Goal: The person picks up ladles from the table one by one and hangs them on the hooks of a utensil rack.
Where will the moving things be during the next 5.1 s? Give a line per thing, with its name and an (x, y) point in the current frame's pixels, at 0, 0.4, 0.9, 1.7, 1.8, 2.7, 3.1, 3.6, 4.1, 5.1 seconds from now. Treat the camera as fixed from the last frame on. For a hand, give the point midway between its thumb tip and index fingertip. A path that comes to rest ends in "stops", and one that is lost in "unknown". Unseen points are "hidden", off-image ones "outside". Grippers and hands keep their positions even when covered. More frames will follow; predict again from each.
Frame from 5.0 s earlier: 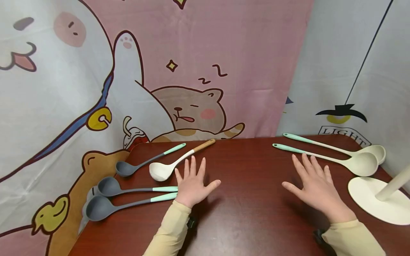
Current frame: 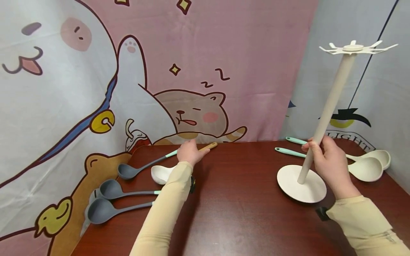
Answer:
white utensil rack: (325, 119) (302, 117) (276, 114) (252, 117) (250, 117) (244, 120) stops
white ladle with wooden handle: (184, 159) (184, 159) (184, 159) (184, 159) (184, 159) (185, 159) (185, 158) (185, 159) (185, 158) (201, 147)
left hand: (204, 147) (202, 148) (201, 148) (201, 153) (202, 153) (201, 155) (197, 156) (196, 155) (197, 154) (210, 143)
right hand: (313, 142) (292, 137) (270, 133) (249, 134) (248, 134) (241, 137) stops

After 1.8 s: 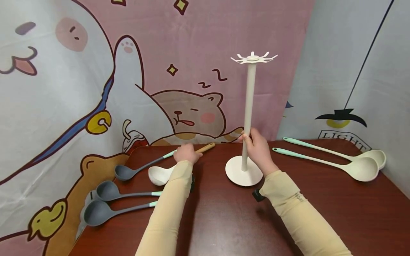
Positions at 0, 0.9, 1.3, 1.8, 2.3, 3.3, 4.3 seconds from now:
white ladle with wooden handle: (182, 160) (182, 159) (182, 159) (182, 160) (183, 158) (198, 148) (206, 141)
left hand: (199, 154) (198, 156) (195, 156) (194, 156) (194, 154) (207, 144) (212, 137)

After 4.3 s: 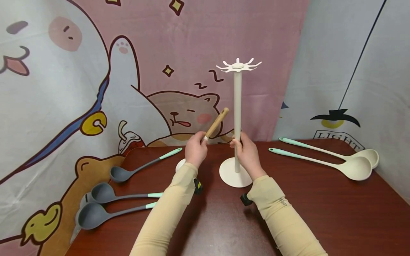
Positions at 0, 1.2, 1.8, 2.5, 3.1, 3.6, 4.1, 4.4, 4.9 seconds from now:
white ladle with wooden handle: (202, 142) (208, 125) (208, 116) (210, 112) (216, 112) (219, 114) stops
left hand: (209, 137) (211, 119) (212, 110) (213, 106) (219, 105) (222, 108) (223, 109) (223, 112) (217, 116)

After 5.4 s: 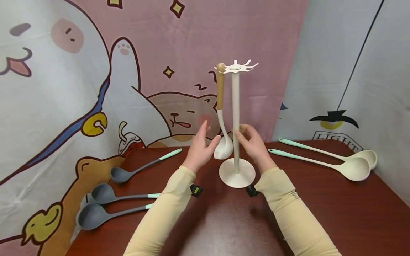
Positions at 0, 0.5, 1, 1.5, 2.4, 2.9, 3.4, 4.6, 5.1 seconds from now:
white utensil rack: (236, 122) (236, 122) (236, 121) (236, 121) (235, 121) (233, 120) (230, 119) (226, 122) (226, 121)
gray ladle with mint handle: (131, 196) (131, 196) (131, 196) (131, 196) (131, 196) (131, 196) (131, 196) (140, 190) (141, 189)
left hand: (215, 128) (213, 142) (209, 157) (201, 164) (178, 172) (167, 174) (161, 186) (156, 195) (155, 196)
right hand: (237, 129) (237, 120) (234, 117) (234, 117) (233, 118) (232, 116) (228, 114) (223, 118) (224, 119)

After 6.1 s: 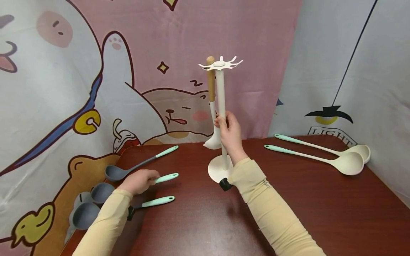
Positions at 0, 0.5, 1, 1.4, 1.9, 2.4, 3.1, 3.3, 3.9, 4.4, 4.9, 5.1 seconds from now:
gray ladle with mint handle: (136, 184) (140, 180) (145, 175) (150, 170) (154, 163) (160, 157) (168, 145) (171, 141) (175, 130) (177, 123) (181, 118) (182, 116)
left hand: (158, 183) (162, 177) (167, 171) (170, 165) (173, 155) (178, 147) (182, 133) (184, 129) (187, 117) (187, 109) (188, 102) (190, 99)

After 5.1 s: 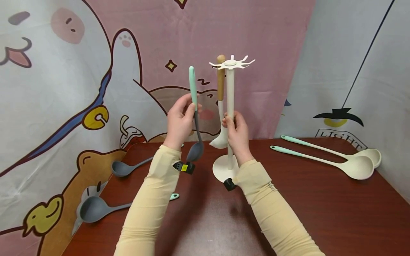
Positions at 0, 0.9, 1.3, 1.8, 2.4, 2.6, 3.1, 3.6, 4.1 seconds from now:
gray ladle with mint handle: (196, 115) (203, 112) (206, 111) (209, 109) (214, 111) stops
left hand: (199, 98) (207, 95) (209, 93) (212, 92) (217, 94) (218, 95) (218, 100) (216, 106) (211, 117)

